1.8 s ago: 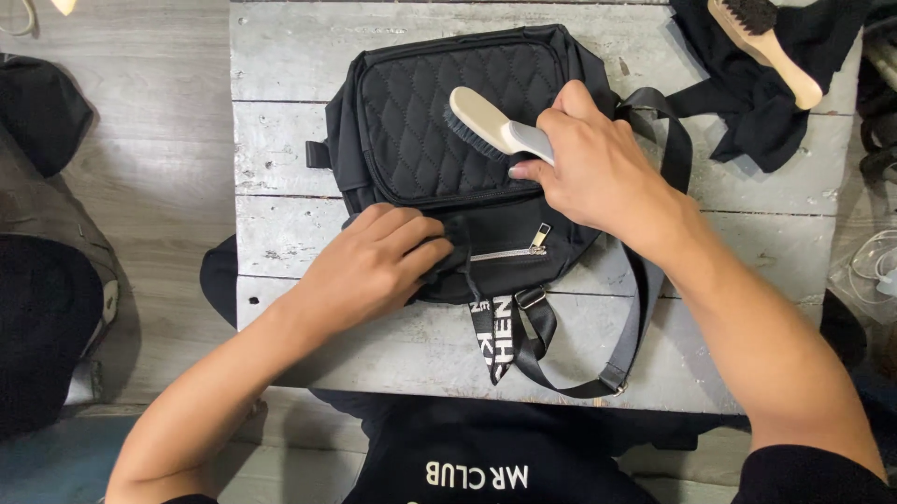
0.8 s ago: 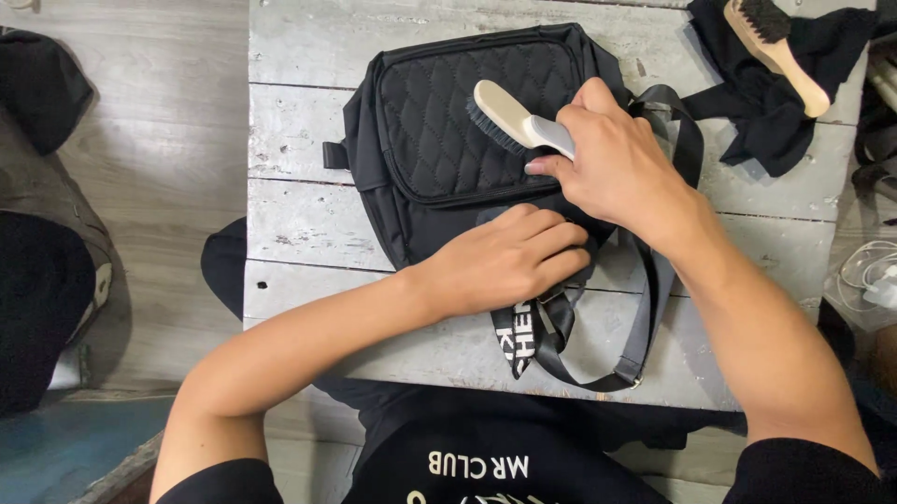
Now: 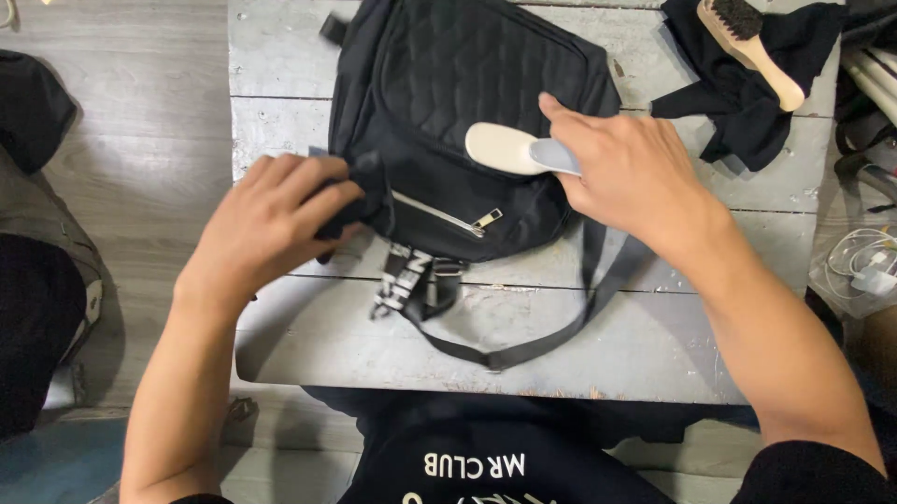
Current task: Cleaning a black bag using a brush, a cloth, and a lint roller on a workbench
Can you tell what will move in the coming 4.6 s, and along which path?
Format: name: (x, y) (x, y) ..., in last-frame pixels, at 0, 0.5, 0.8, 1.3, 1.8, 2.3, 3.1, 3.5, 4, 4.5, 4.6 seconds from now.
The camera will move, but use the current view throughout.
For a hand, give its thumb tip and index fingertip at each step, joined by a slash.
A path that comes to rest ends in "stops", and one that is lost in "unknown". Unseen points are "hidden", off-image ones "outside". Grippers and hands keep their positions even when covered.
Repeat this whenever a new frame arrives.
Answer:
black quilted backpack: (469, 123) (478, 147) (480, 150) (480, 147) (478, 146) (481, 148) (480, 149) (485, 139) (499, 181) (512, 208) (519, 220)
white brush with gray handle: (527, 151) (560, 159) (556, 157) (556, 160) (555, 162) (558, 166) (560, 173) (554, 170) (584, 178) stops
dark gray cloth: (356, 196) (471, 216) (492, 223) (482, 221) (460, 224) (400, 200) (452, 241) (389, 98) (411, 202) (381, 202) (391, 229)
left hand: (356, 221)/(355, 190) (507, 247)/(511, 235) (511, 255)/(518, 251) (535, 250)/(530, 253) (488, 264)/(495, 262) (384, 233)/(425, 212) (464, 253)/(492, 244) (410, 142)/(412, 124) (422, 201)/(424, 180) (372, 199)/(377, 170) (384, 231)/(390, 204)
right hand: (572, 166)/(559, 118) (549, 188)/(584, 178) (559, 179)/(587, 173) (558, 181)/(586, 177) (560, 185)/(584, 179) (562, 189)/(570, 174) (572, 191)/(570, 181) (577, 192)/(571, 186) (625, 194)/(601, 179) stops

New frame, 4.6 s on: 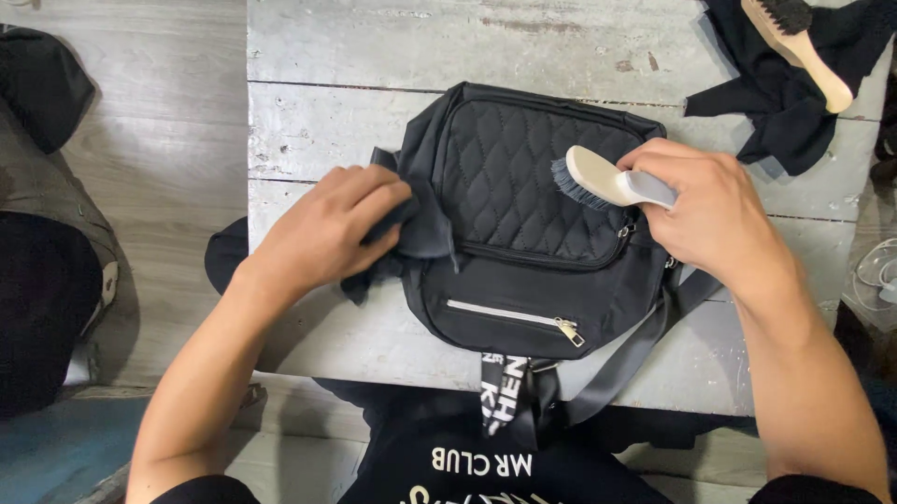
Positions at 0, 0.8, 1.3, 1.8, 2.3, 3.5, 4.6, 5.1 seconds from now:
black quilted backpack: (538, 218) (539, 232) (541, 231) (546, 232) (538, 217) (533, 194) (550, 212) (551, 218)
white brush with gray handle: (614, 181) (605, 185) (605, 192) (732, 125) (858, 89) (635, 175) (617, 169) (542, 133)
dark gray cloth: (406, 224) (345, 108) (353, 90) stops
left hand: (399, 225)/(407, 198) (332, 69)/(328, 33) (541, 213)/(538, 108) (504, 152)/(447, 160) (534, 176)/(478, 163) (520, 245)/(505, 194) (461, 135)/(430, 143) (456, 136)/(428, 148)
right hand: (658, 197)/(626, 185) (661, 204)/(626, 186) (648, 167)/(644, 188) (716, 140)/(755, 147) (800, 79)/(822, 114) (617, 204)/(656, 169) (622, 198)/(655, 163) (568, 170)/(534, 126)

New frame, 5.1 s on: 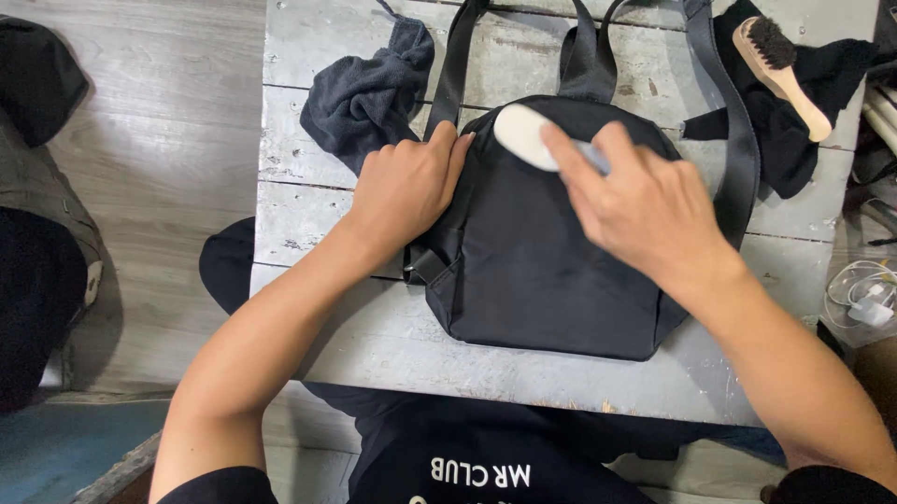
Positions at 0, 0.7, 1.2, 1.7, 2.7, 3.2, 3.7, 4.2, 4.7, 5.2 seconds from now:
black quilted backpack: (555, 227) (557, 229) (553, 231) (558, 229) (558, 227) (552, 226) (548, 216) (544, 210) stops
white brush with gray handle: (552, 144) (543, 156) (575, 155) (576, 194) (513, 323) (567, 232) (566, 226) (595, 206) (649, 147) (637, 191)
left hand: (466, 144)/(438, 154) (468, 150)/(440, 157) (469, 149)/(440, 157) (467, 149)/(435, 156) (469, 150)/(437, 154) (464, 140)/(430, 152) (486, 189)/(464, 99) (487, 179)/(510, 135) (487, 173)/(513, 131) (496, 175)/(513, 130)
right hand: (575, 180)/(545, 138) (553, 189)/(541, 142) (570, 194)/(565, 153) (576, 227)/(570, 188) (533, 326)/(512, 282) (583, 251)/(572, 209) (581, 252)/(568, 209) (616, 230)/(601, 189) (639, 188)/(639, 142) (647, 223)/(628, 177)

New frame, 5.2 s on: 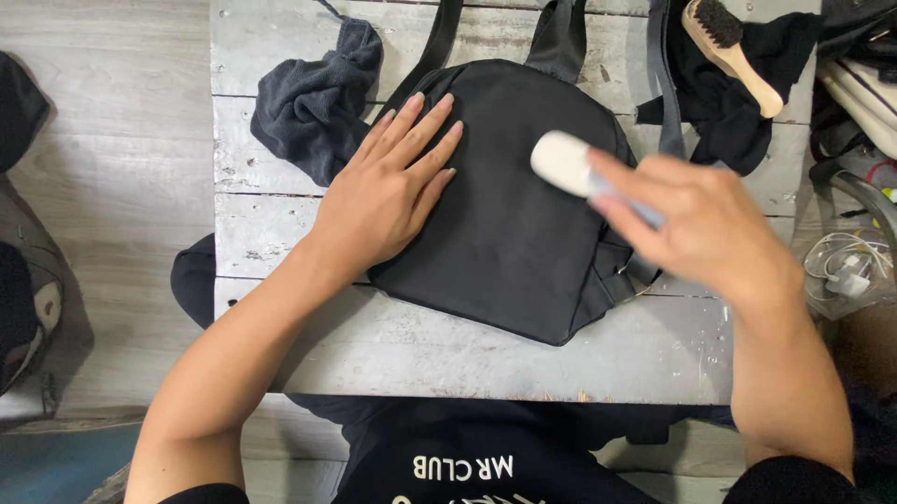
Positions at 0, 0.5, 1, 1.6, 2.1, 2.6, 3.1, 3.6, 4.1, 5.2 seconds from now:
black quilted backpack: (499, 200) (502, 198) (502, 199) (502, 215) (503, 223) stops
white brush with gray handle: (591, 179) (588, 248) (592, 295) (541, 111) (492, 142) (458, 264) (498, 164) (547, 115) (498, 248) (462, 267)
left hand: (450, 173)/(463, 127) (462, 182)/(461, 120) (461, 183)/(462, 121) (417, 160)/(411, 110) (407, 142)/(409, 138) (410, 139)/(407, 138) (411, 140)/(406, 138) (413, 140)/(404, 140) (413, 139)/(406, 139) (410, 140)/(409, 136)
right hand: (605, 211)/(581, 166) (610, 273)/(571, 233) (618, 304)/(571, 273) (535, 157)/(526, 106) (506, 162)/(487, 120) (481, 265)/(447, 231) (507, 202)/(489, 165) (542, 159)/(531, 114) (522, 269)/(499, 231) (484, 265)/(451, 241)

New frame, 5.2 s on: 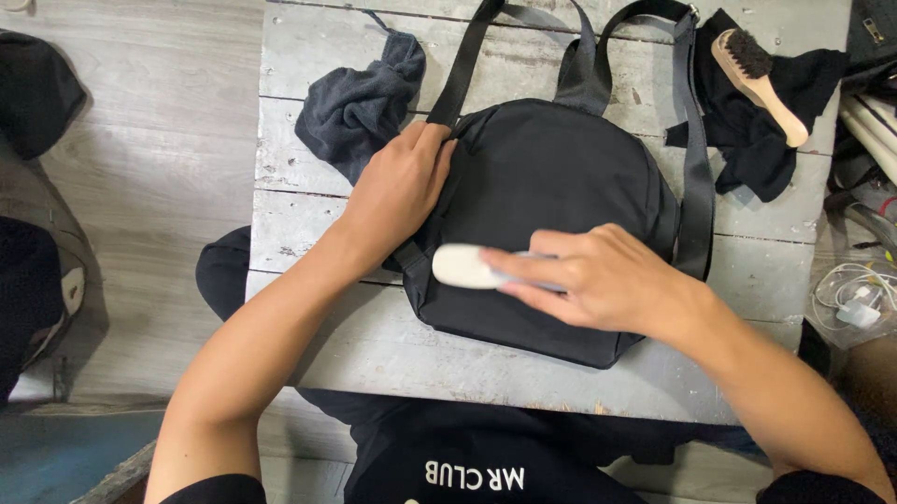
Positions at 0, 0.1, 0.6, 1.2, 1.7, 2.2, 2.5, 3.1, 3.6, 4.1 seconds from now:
black quilted backpack: (538, 231) (536, 231) (541, 228) (538, 226) (540, 223) (534, 203) (541, 191) stops
white brush with gray handle: (496, 270) (503, 228) (500, 310) (556, 242) (530, 353) (592, 205) (612, 187) (608, 204) (580, 270) (568, 276)
left hand: (449, 146)/(448, 142) (450, 145)/(447, 139) (451, 144)/(449, 139) (450, 141)/(447, 140) (451, 142)/(447, 139) (469, 92)/(457, 99) (508, 138)/(512, 103) (507, 150)/(517, 107) stops
right hand: (518, 269)/(487, 244) (526, 243)/(497, 215) (523, 307)/(492, 284) (568, 282)/(545, 252) (557, 354)/(520, 329) (600, 231)/(605, 183) (615, 218)/(611, 181) (618, 248)/(605, 211) (611, 286)/(592, 244) (600, 279)/(579, 239)

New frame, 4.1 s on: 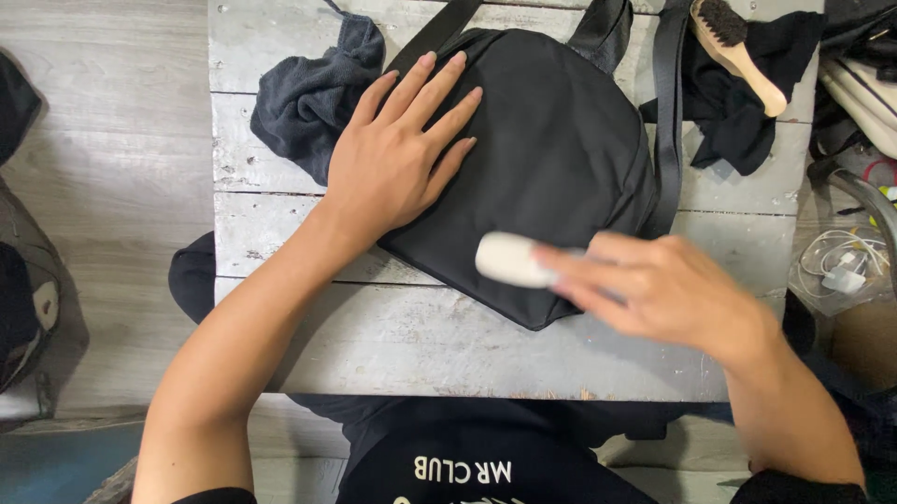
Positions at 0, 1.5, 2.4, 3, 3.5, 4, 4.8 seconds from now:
white brush with gray handle: (541, 266) (613, 197) (585, 90) (501, 111) (468, 180) (527, 135) (459, 166)
left hand: (471, 138)/(479, 90) (473, 138)/(482, 91) (440, 112)/(444, 58) (409, 98)/(401, 38) (406, 100)/(400, 39) (411, 103)/(402, 41) (357, 89)/(394, 35)
right hand: (574, 267)/(550, 228) (629, 247)/(612, 203) (593, 131)/(584, 91) (520, 135)/(499, 97) (483, 230)/(456, 187) (521, 203)/(502, 155) (483, 202)/(458, 164)

